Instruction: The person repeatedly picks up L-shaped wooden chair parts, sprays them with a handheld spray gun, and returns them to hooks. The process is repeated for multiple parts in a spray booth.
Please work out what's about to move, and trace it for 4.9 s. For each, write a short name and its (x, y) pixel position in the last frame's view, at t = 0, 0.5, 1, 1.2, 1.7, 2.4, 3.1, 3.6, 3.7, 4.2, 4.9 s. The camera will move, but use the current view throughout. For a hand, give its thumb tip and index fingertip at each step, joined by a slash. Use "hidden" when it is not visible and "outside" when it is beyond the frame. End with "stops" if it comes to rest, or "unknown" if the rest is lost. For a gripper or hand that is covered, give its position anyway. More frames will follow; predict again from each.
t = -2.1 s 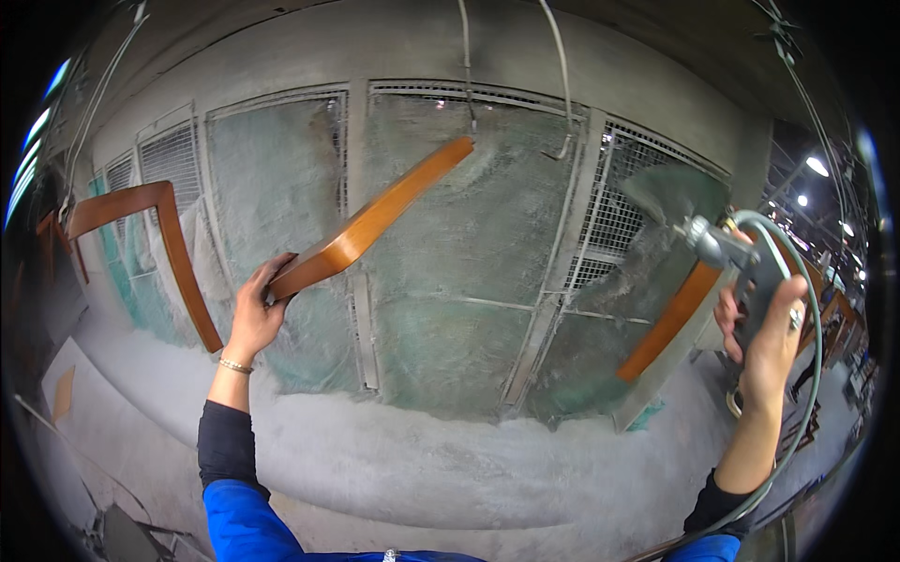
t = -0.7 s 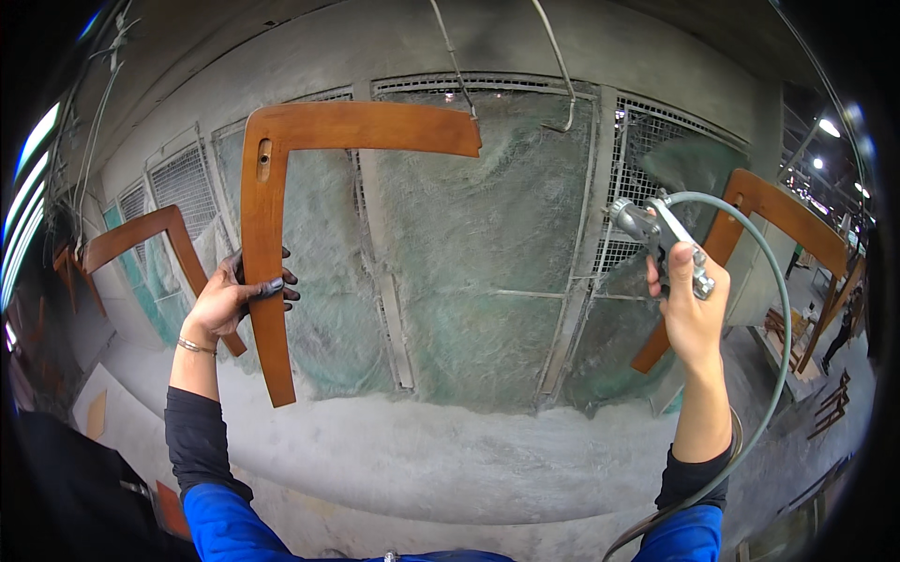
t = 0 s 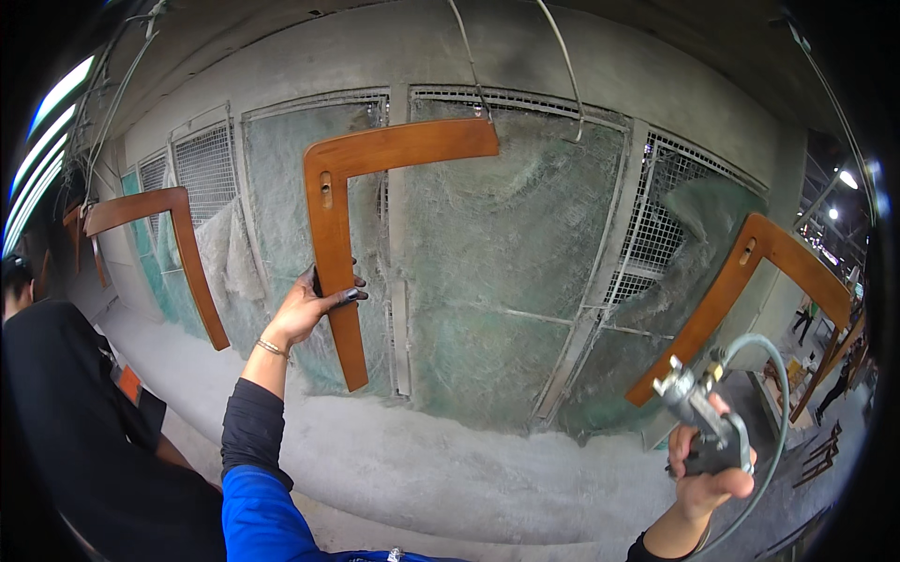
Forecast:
metal spray gun with hose: (703, 412) (654, 431) (603, 475) (589, 509) (675, 546) outside (543, 550) (302, 471) (367, 469) (536, 493) (459, 465)
L-shaped wooden chair part: (328, 204) (320, 208) (323, 221) (326, 227) (350, 234) (361, 226) (335, 194) (335, 181) (337, 179) (337, 187) (274, 206)
left hand: (351, 289)/(348, 266) (307, 253)/(342, 252) (306, 260)/(350, 264) (312, 263)/(353, 265) (336, 291)/(357, 287) (355, 284)/(340, 257) (366, 242)/(360, 224) (360, 230)/(347, 211) (361, 230)/(347, 211) (144, 224)/(123, 212) (117, 132)/(136, 122)
right hand: (749, 496)/(705, 392) (708, 496)/(658, 418) (639, 513)/(606, 462) (615, 535)/(594, 499) outside/(682, 526) outside/(605, 547) outside/(570, 515) outside/(336, 462) outside/(421, 440) outside/(572, 458) (436, 529)/(474, 443)

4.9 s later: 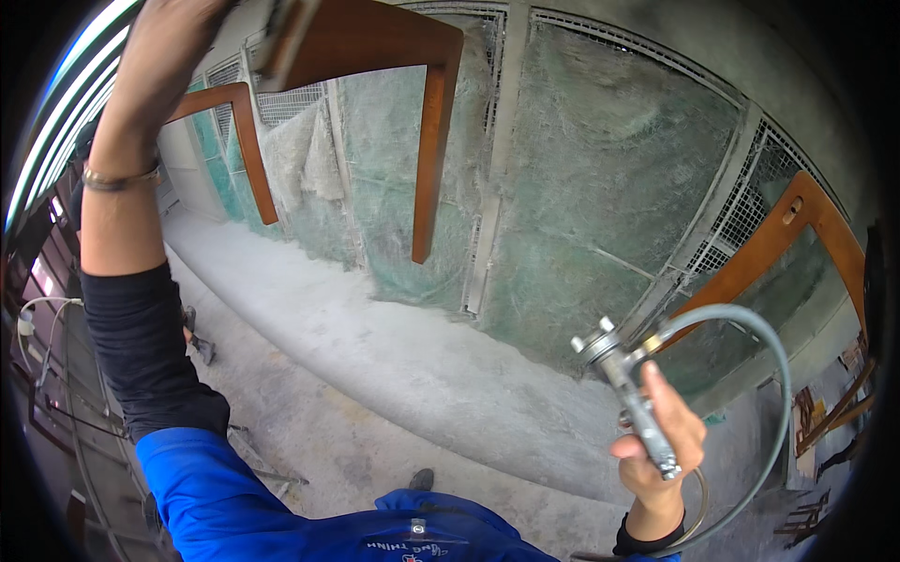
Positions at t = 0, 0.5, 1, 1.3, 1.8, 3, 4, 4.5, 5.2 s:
metal spray gun with hose: (629, 389) (520, 393) (507, 483) (524, 486) (528, 493) (521, 496) outside hidden (793, 507)
L-shaped wooden chair part: (439, 87) (383, 90) (374, 75) stops
L-shaped wooden chair part: (783, 225) (783, 225) (783, 225) (783, 225) (783, 225) (783, 225) (751, 168) (804, 286) (751, 229)
left hand: outside outside (454, 421)/(452, 407) (492, 439)/(484, 445) (475, 446)/(472, 454) (529, 328)/(535, 334) (597, 260)/(583, 238) (675, 246)/(651, 250) (600, 215)/(595, 232)
right hand: (591, 454)/(645, 368) (501, 427)/(517, 372) (522, 500)/(519, 510) (539, 502)/(537, 508) (540, 507)/(537, 511) (506, 494)/(530, 480) outside unknown

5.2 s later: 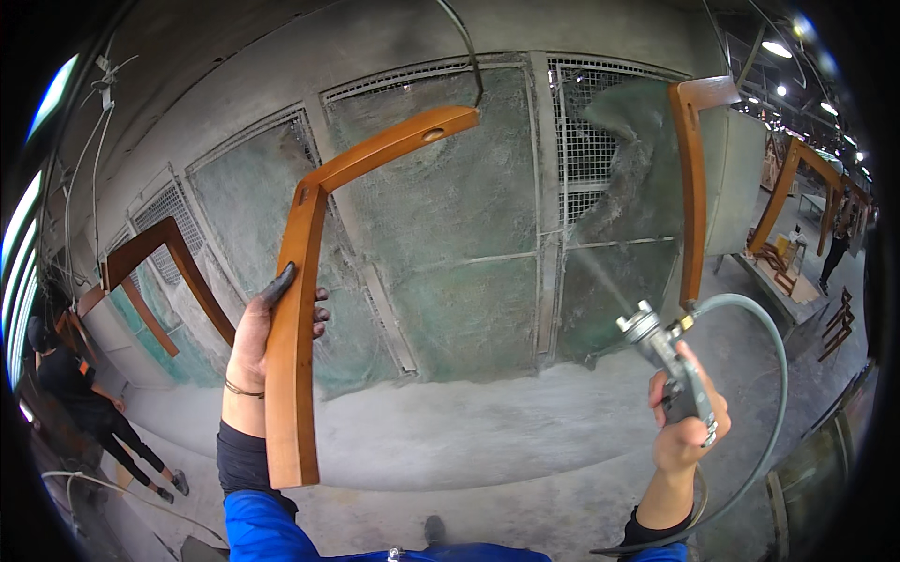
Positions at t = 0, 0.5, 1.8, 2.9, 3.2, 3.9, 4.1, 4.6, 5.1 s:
metal spray gun with hose: (669, 362) (597, 372) (710, 350) (640, 309) (642, 344) (602, 349) (578, 343) (442, 381) (488, 472)
L-shaped wooden chair part: (304, 225) (277, 220) (300, 248) (290, 248) (273, 231) (262, 212) (257, 215) (251, 220) (252, 229)
left hand: (285, 268)/(310, 274) (277, 269)/(303, 271) (272, 254)/(272, 219) (258, 258)/(259, 224) (267, 265)/(264, 233) (297, 277)/(297, 256) (289, 277)/(290, 256) (253, 263)/(284, 254) (253, 282)/(284, 264)
right hand: (694, 439)/(675, 344) (594, 454)/(616, 356) (747, 441)/(734, 310) (700, 371)/(661, 281) (671, 432)/(667, 318) (627, 434)/(617, 325) (596, 418)/(596, 323) (457, 499)/(467, 359) (497, 517)/(503, 460)

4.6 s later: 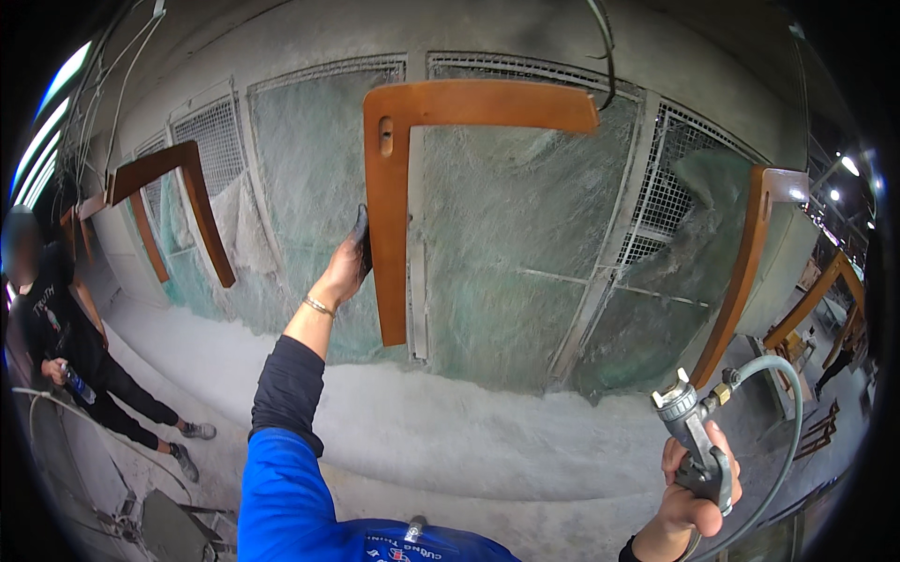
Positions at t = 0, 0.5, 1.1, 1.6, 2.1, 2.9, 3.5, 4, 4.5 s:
metal spray gun with hose: (692, 436) (634, 513) (638, 528) (586, 507) (693, 470) (653, 412) (581, 376) (509, 391) (572, 390)
L-shaped wooden chair part: (385, 157) (400, 159) (421, 166) (419, 157) (433, 145) (467, 129) (424, 128) (370, 135) (310, 156)
left hand: (360, 212)/(396, 213) (375, 239)/(409, 228) (433, 238)/(422, 207) (427, 228)/(406, 192) (420, 222)/(415, 183) (457, 184)/(451, 162) (410, 180)/(397, 158) (162, 153)/(182, 133) (115, 168)/(118, 141)
right hand: (709, 537)/(713, 417) (655, 553)/(637, 501) outside/(644, 514) (565, 556)/(589, 493) outside/(724, 453) (644, 539)/(695, 380) (579, 484)/(623, 348) (500, 458)/(532, 384) (560, 482)/(579, 370)

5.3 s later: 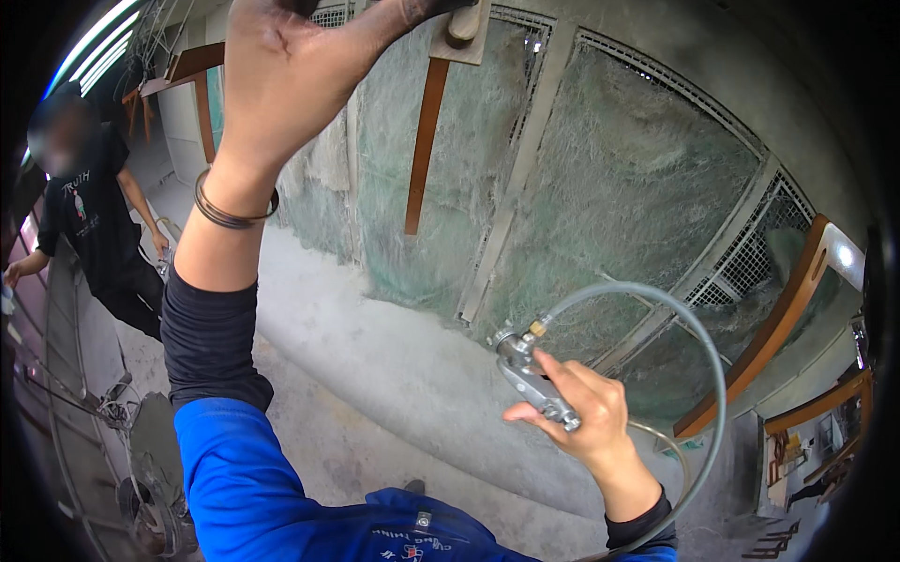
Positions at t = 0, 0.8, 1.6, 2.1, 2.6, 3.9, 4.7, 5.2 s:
metal spray gun with hose: (532, 377) (535, 534) outside outside (754, 554) (817, 483) hidden hidden
L-shaped wooden chair part: (435, 87) (539, 73) stops
left hand: outside (483, 457)/(483, 460) (570, 543)/(572, 539) (630, 363)/(624, 329) (742, 275)/(727, 279) (711, 216)/(705, 258) (665, 201)/(646, 192) (595, 166)/(637, 129)
right hand: (504, 419)/(545, 357) (525, 546)/(534, 529) outside outside/(638, 557) outside/(760, 550) (792, 510)/(825, 479) unknown

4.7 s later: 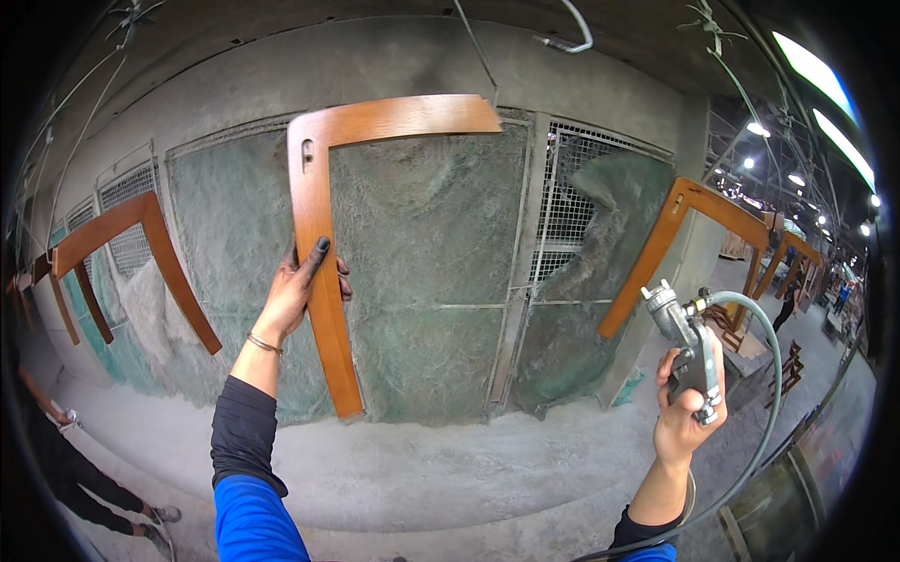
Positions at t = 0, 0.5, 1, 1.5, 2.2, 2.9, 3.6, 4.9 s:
metal spray gun with hose: (688, 341) (695, 312) (678, 247) (678, 387) (643, 356) (599, 365) (581, 469) (636, 357)
left hand: (326, 246)/(329, 243) (287, 249)/(297, 207) (276, 255)/(291, 214) (283, 251)/(282, 219) (286, 235)/(287, 216) (252, 226)/(293, 227) (282, 246)/(308, 240) (299, 234)/(289, 211)
right hand: (691, 397)/(704, 322) (747, 374)/(692, 293) (726, 274)/(674, 243) (741, 488)/(691, 373) (690, 449)/(652, 337) (664, 473)/(609, 351) (609, 495)/(581, 457) (702, 457)/(649, 332)

